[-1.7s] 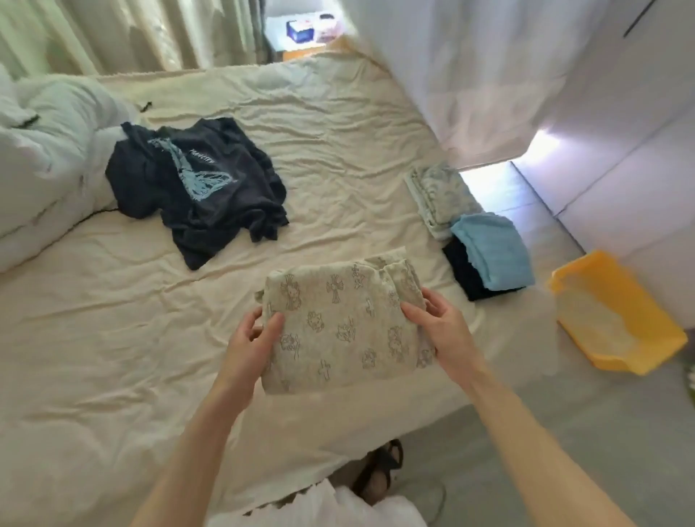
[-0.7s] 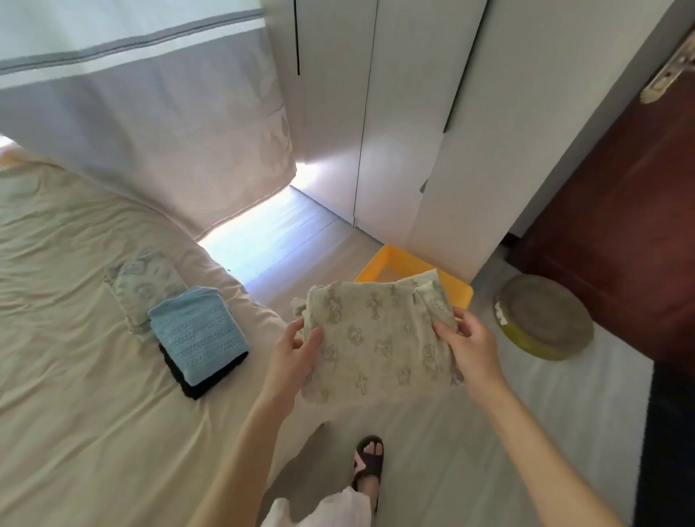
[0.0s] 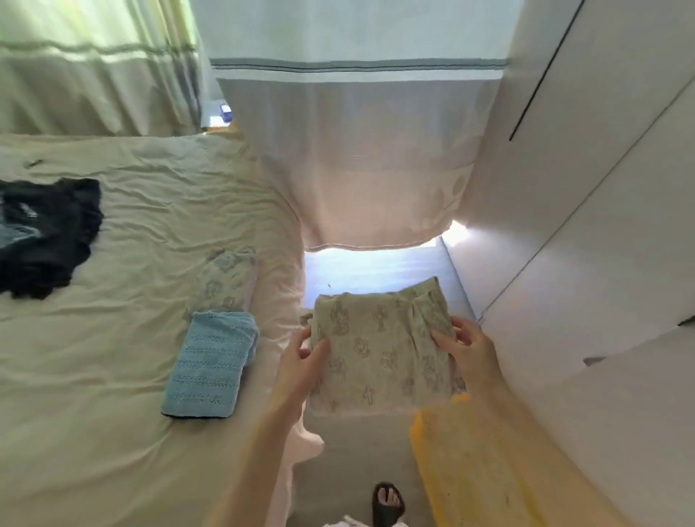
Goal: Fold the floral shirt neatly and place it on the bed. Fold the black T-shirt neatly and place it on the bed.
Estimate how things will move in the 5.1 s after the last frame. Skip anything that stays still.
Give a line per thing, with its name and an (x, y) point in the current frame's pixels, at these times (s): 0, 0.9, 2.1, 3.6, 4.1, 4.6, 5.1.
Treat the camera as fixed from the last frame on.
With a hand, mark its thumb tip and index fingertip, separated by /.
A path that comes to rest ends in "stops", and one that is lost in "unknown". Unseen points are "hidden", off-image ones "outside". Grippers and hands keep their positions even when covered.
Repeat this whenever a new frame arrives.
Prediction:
cream floral shirt: (380, 351) (229, 268) (230, 275) stops
left hand: (327, 340)/(325, 329) (200, 276)/(188, 274) (54, 456)/outside unknown
right hand: (433, 330)/(436, 317) (224, 225)/(216, 220) (88, 368)/(34, 361) outside outside outside outside

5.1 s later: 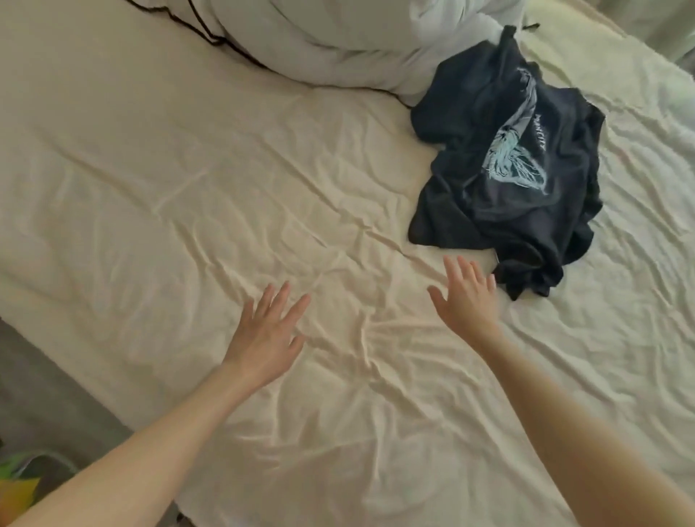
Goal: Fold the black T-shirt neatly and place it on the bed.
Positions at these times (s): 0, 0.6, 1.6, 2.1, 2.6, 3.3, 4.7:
dark T-shirt with blue graphic: (510, 163) (508, 174) (466, 237) (323, 235) (357, 200) stops
left hand: (304, 331)/(306, 287) (347, 321)/(353, 279) (474, 217)/(463, 210) outside (388, 248)/(383, 199) (457, 334)/(521, 258) unknown
right hand: (433, 285)/(450, 253) (435, 247)/(432, 241) (505, 321)/(493, 294) (503, 345)/(537, 309) (466, 364)/(496, 360) (541, 317)/(525, 299) unknown

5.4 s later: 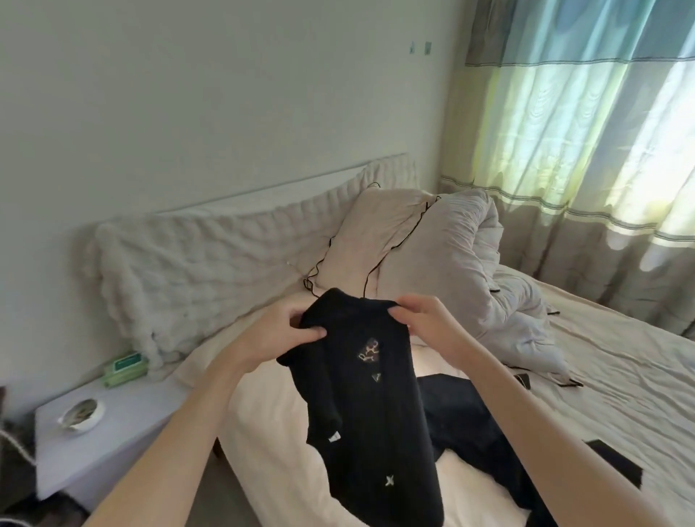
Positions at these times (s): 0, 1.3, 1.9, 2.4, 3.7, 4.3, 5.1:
black T-shirt with leopard lettering: (369, 407) (348, 425) (348, 422) (324, 440) outside (363, 475) (363, 489)
left hand: (329, 330)/(334, 321) (363, 312)/(357, 331) (331, 387)/(341, 381) (358, 362)/(355, 360) (304, 447)/(306, 449) (308, 393)/(298, 401) (296, 451)/(300, 457)
right hand: (388, 309)/(377, 314) (394, 334)/(398, 314) (384, 316)/(386, 317) (362, 364)/(354, 363) (482, 456)/(478, 455) (390, 384)/(392, 381) (320, 466)/(327, 441)

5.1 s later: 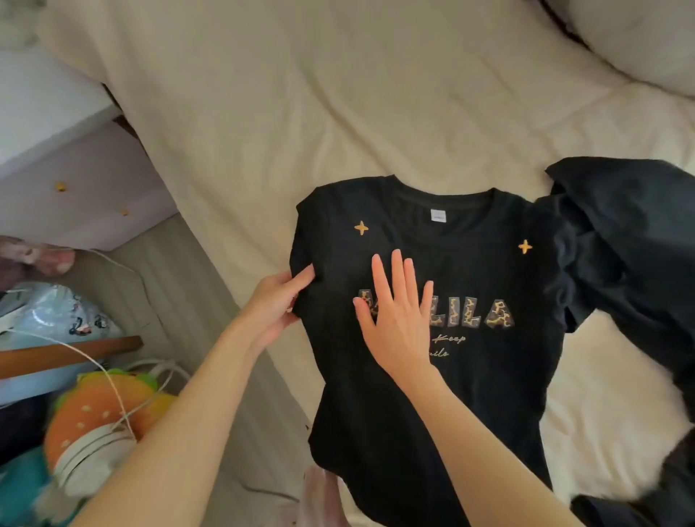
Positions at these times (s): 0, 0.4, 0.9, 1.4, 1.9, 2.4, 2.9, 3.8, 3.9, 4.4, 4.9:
black T-shirt with leopard lettering: (434, 353) (430, 351) (427, 350) (435, 363) (438, 364) (425, 356) (425, 349) (434, 359) (431, 360) (454, 370) (455, 373)
left hand: (314, 264)/(320, 270) (239, 263)/(238, 270) (252, 237)/(252, 239) (387, 249)/(387, 247) (336, 312)/(323, 303) (322, 335)/(321, 332) (321, 443)/(319, 431) (432, 399)/(440, 354) (430, 398)/(439, 354) (455, 337)/(452, 326) (525, 253)/(475, 241)
right hand: (358, 295)/(377, 254) (358, 296)/(377, 254) (300, 350)/(306, 306) (427, 317)/(416, 305) (360, 199)/(365, 205) (338, 226)/(343, 189) (339, 380)/(337, 338) (553, 289)/(529, 310) (560, 291)/(536, 294) (610, 311)/(608, 296) (515, 376)/(502, 370)

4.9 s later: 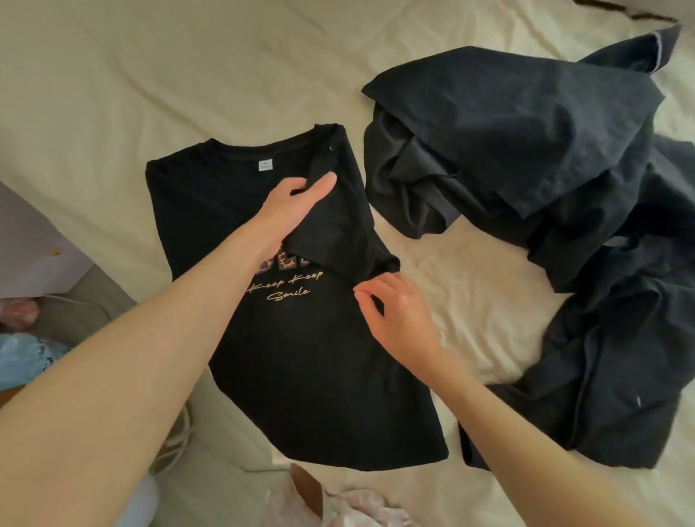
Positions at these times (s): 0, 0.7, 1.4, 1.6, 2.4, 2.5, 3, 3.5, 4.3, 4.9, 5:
black T-shirt with leopard lettering: (304, 304) (311, 299) (292, 300) (293, 295) (279, 314) (267, 312) (259, 240) (270, 222) (250, 219) (329, 217) (330, 212)
left hand: (331, 174)/(310, 179) (348, 154)/(331, 129) (178, 288)/(144, 269) (207, 307)/(198, 299) (166, 471)/(178, 458) (135, 447)/(148, 440) (94, 197)/(125, 198) (175, 277)/(169, 275) (166, 252)/(162, 265) (298, 305)/(308, 273) (294, 303)/(300, 293)
right hand: (357, 292)/(350, 290) (396, 255)/(408, 254) (388, 321)/(408, 294) (408, 337)/(417, 344) (427, 438)/(428, 431) (437, 412)/(433, 408) (396, 153)/(390, 159) (399, 228)/(401, 252) (311, 284)/(322, 259) (386, 253)/(391, 244) (390, 252)/(396, 246)

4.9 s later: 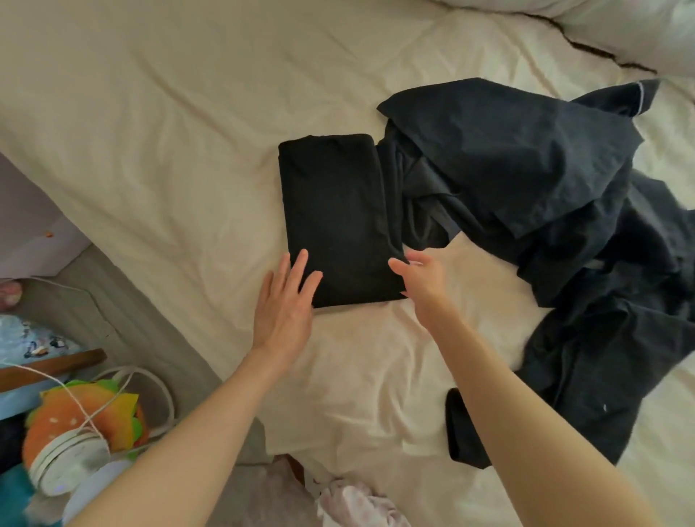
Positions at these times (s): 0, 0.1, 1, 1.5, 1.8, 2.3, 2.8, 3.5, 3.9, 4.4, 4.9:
black T-shirt with leopard lettering: (339, 221) (340, 216) (343, 310) (338, 284) (339, 283) (341, 285) (340, 297) outside outside outside outside
left hand: (304, 302)/(315, 272) (301, 300)/(307, 290) (292, 369)/(305, 350) (284, 263)/(269, 239) (326, 302)/(320, 267) (287, 294)/(272, 266) (286, 297)/(280, 284) (351, 501)/(353, 475) outside outside outside
right hand: (390, 258)/(394, 250) (394, 257)/(399, 252) (402, 353)/(417, 360) (389, 257)/(392, 236) (356, 297)/(360, 261) (403, 263)/(410, 261) (386, 286)/(394, 278) outside outside outside outside

